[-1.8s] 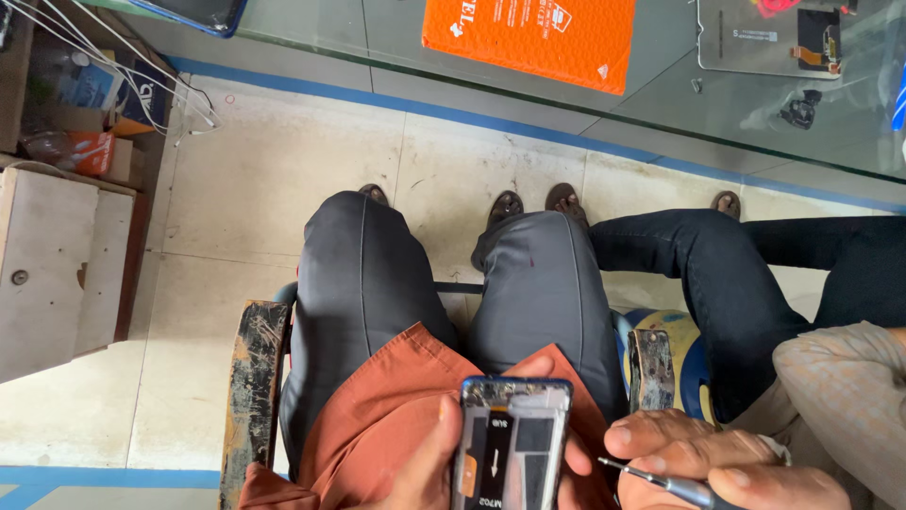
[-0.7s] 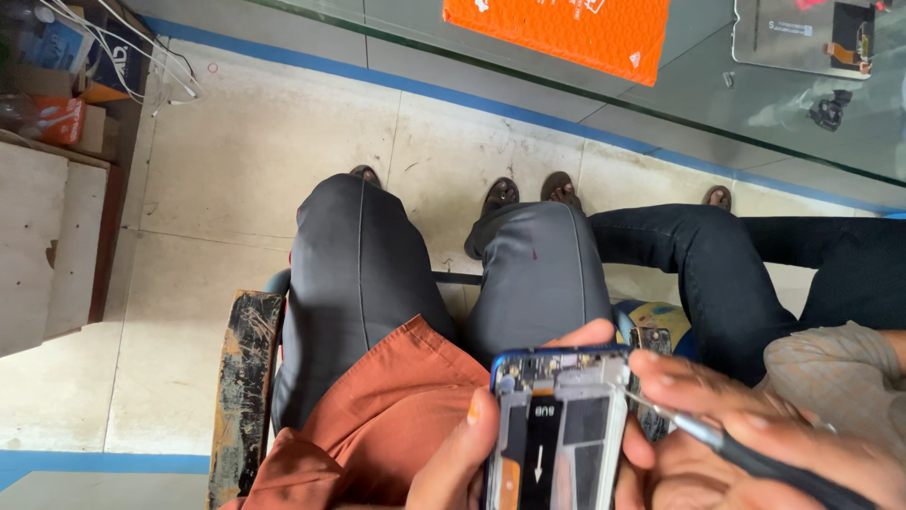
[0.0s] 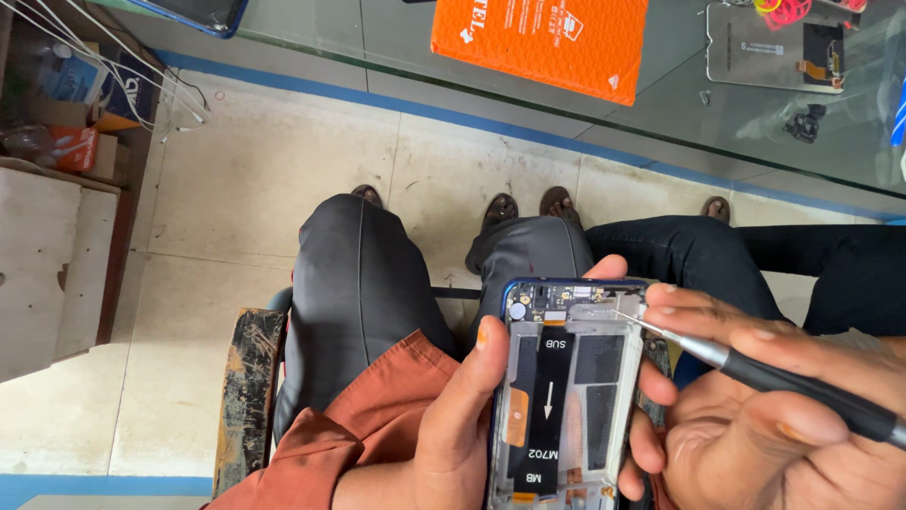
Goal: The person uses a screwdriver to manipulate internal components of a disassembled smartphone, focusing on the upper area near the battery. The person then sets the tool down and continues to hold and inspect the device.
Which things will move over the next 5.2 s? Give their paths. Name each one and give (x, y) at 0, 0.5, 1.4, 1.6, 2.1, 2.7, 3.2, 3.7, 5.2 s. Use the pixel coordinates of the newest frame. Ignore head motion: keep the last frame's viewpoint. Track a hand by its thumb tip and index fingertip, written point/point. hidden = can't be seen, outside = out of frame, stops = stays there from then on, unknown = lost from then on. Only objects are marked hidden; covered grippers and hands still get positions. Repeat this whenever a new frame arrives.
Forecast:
disassembled blue smartphone: (562, 422) (567, 427) (569, 431) (570, 431) (569, 433) stops
black and silver screwdriver: (856, 412) (858, 426) (861, 429) (863, 431) (866, 436) (867, 443) (865, 442) (862, 443) (820, 389)
left hand: (483, 308)/(602, 280) (487, 316)/(607, 283) (491, 318)/(605, 288) (491, 318)/(607, 288) (492, 324)/(608, 290) (492, 327)/(605, 293) (491, 329)/(596, 300) (497, 329)/(605, 298) (505, 327)/(615, 299)
right hand: (751, 328)/(636, 307) (773, 336)/(667, 326) (769, 343)/(660, 316) (768, 348)/(663, 324) (767, 355)/(679, 337) (712, 333)/(668, 426) (740, 346)/(657, 329) (706, 327)/(622, 304) (756, 346)/(738, 287)

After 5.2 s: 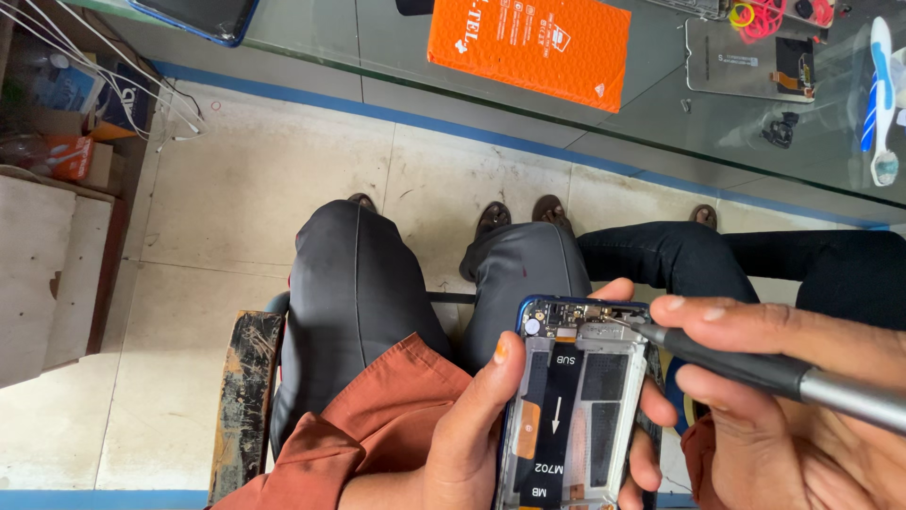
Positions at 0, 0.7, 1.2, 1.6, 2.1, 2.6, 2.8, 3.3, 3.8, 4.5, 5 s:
disassembled blue smartphone: (569, 432) (570, 436) (572, 432) (576, 436) (578, 434) (570, 416) (572, 413) (576, 420) (569, 421) (575, 431) (572, 433)
black and silver screwdriver: (807, 381) (799, 379) (781, 382) (789, 404) (790, 373) (790, 325) (794, 340) (781, 346) (800, 350) (797, 379) (778, 366)
left hand: (505, 324)/(611, 297) (510, 327)/(615, 306) (514, 326)/(612, 305) (518, 327)/(617, 309) (523, 319)/(619, 300) (516, 293)/(619, 279) (508, 291)/(616, 272) (513, 299)/(627, 276) (507, 310)/(623, 275) (516, 317)/(625, 293) (516, 317)/(627, 290)
right hand: (746, 341)/(728, 285) (714, 350)/(717, 281) (705, 360)/(726, 285) (716, 380)/(737, 311) (737, 347)/(777, 275) (677, 310)/(703, 238) (716, 282)/(736, 223) (707, 341)/(747, 269) (708, 348)/(746, 259) (731, 366)/(748, 306) (672, 351)/(657, 272)

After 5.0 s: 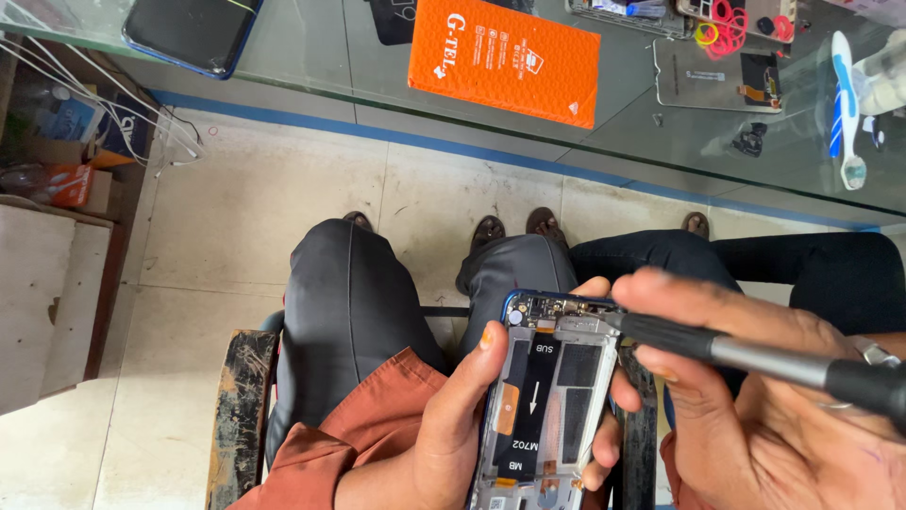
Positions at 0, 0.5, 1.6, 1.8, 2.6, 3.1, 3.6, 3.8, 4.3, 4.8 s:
black and silver screwdriver: (715, 347) (712, 346) (724, 346) (707, 332) (698, 335) (713, 376) (734, 386) (714, 350) (682, 392) (717, 359)
left hand: (489, 315)/(592, 288) (485, 316)/(589, 283) (494, 319)/(592, 283) (493, 320)/(593, 290) (483, 310)/(590, 280) (487, 330)/(588, 300) (487, 338)/(582, 297) (489, 325)/(602, 339) (493, 334)/(578, 302) (482, 327)/(575, 293)
right hand: (626, 339)/(609, 268) (657, 333)/(679, 293) (615, 329)/(634, 308) (629, 315)/(659, 249) (639, 329)/(676, 292) (664, 379)/(622, 338) (637, 327)/(580, 410) (584, 294)/(527, 362) (686, 382)/(627, 355) (665, 381)/(638, 320)

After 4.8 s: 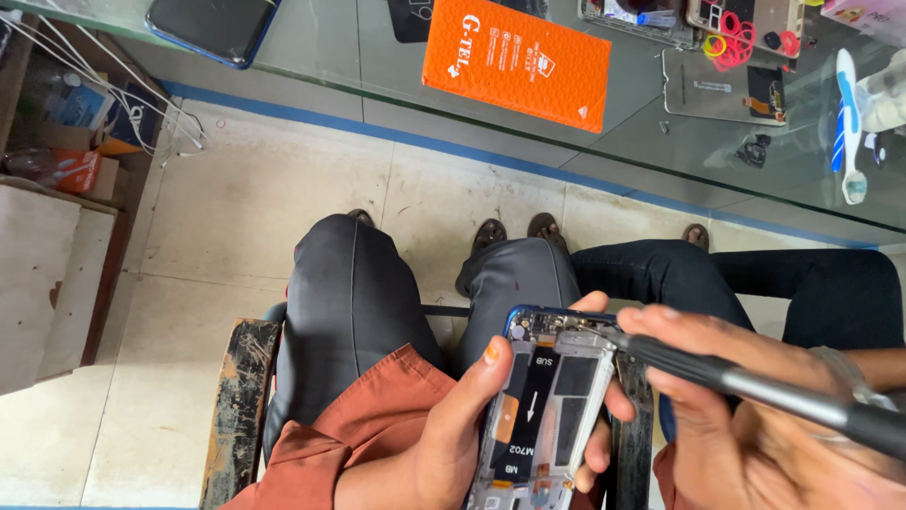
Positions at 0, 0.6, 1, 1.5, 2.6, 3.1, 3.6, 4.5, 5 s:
black and silver screwdriver: (729, 377) (738, 402) (752, 439) (728, 455) (748, 446) (753, 417) (740, 418) (717, 379) (702, 386)
left hand: (494, 334)/(587, 303) (496, 349)/(576, 311) (506, 346)/(600, 322) (500, 345)/(590, 317) (501, 353)/(600, 313) (506, 341)/(599, 315) (507, 347)/(597, 307) (501, 341)/(584, 295) (500, 327)/(600, 308)
right hand: (675, 396)/(649, 333) (670, 385)/(677, 333) (681, 403)/(661, 342) (706, 455)/(680, 377) (730, 469)/(679, 406) (677, 386)/(682, 333) (661, 355)/(618, 364) (665, 402)/(686, 342) (640, 400)/(634, 323)

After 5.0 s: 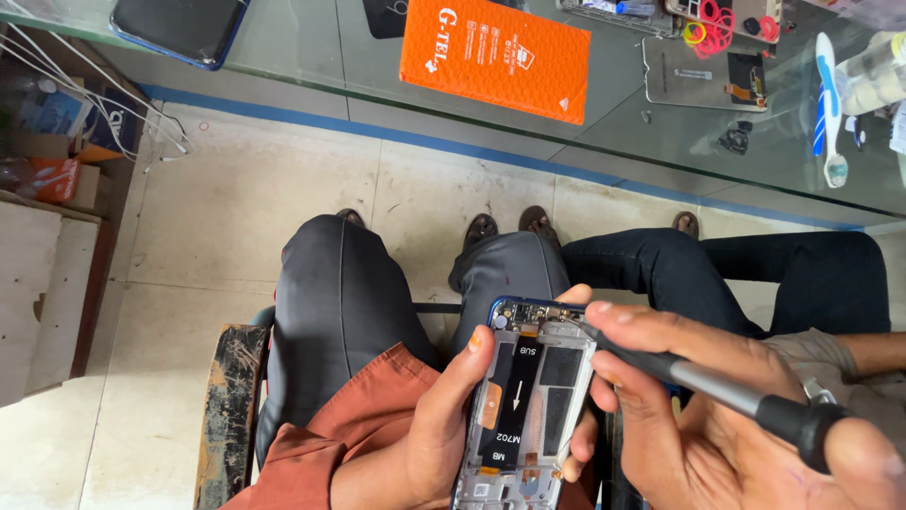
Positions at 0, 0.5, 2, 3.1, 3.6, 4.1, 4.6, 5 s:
black and silver screwdriver: (677, 370) (683, 366) (700, 365) (779, 280) (791, 313) (781, 370) (714, 447) (698, 425)
left hand: (478, 321)/(578, 298) (485, 332)/(569, 295) (483, 329)/(573, 285) (461, 323)/(584, 287) (456, 327)/(583, 291) (464, 330)/(579, 293) (471, 348)/(568, 290) (473, 361)/(557, 288)
right hand: (618, 386)/(610, 311) (607, 369)/(632, 284) (624, 376)/(606, 307) (668, 311)/(746, 267) (658, 398)/(642, 396) (647, 361)/(585, 350) (661, 435)/(652, 378) (656, 369)/(609, 347)

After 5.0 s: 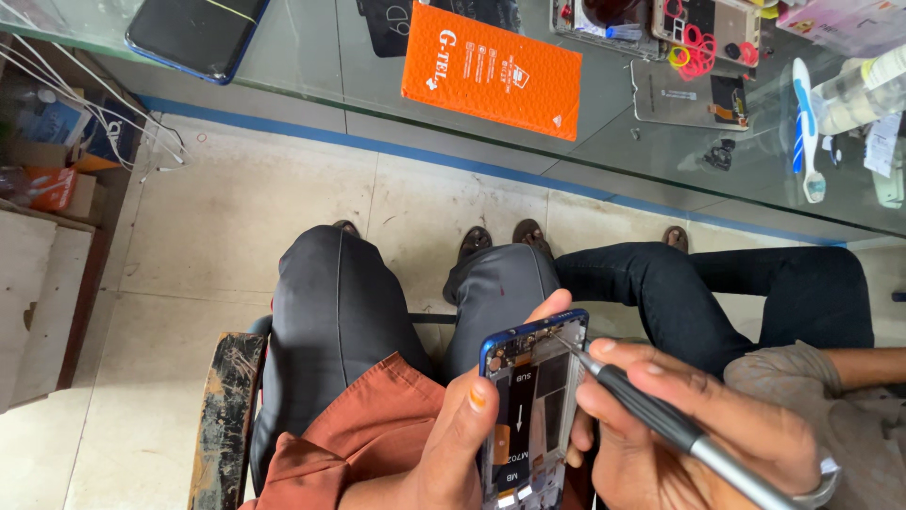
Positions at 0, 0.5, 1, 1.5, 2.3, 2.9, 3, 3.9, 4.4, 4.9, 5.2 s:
disassembled blue smartphone: (528, 429) (526, 428) (538, 432) (538, 404) (555, 376) (563, 397) (566, 399) (558, 473) (552, 478) (541, 479) (543, 497)
black and silver screwdriver: (697, 442) (721, 426) (731, 444) (673, 365) (742, 290) (763, 301) (794, 319) (730, 455) (698, 479) (712, 488) outside
left hand: (477, 378)/(558, 305) (473, 375)/(559, 305) (490, 392)/(566, 310) (489, 314)/(576, 283) (507, 276)/(601, 269) (517, 303)/(603, 262) (522, 312)/(607, 270) (513, 403)/(590, 335) (506, 421)/(578, 333) (485, 418)/(575, 338) (487, 466)/(571, 351)
right hand: (655, 386)/(608, 363) (692, 405)/(642, 388) (642, 386)/(609, 362) (638, 375)/(641, 317) (661, 306)/(890, 288) (653, 310)/outside (679, 310)/outside (703, 462)/(669, 393) (621, 451)/(627, 418) (677, 434)/(639, 404) (682, 457)/(634, 424)

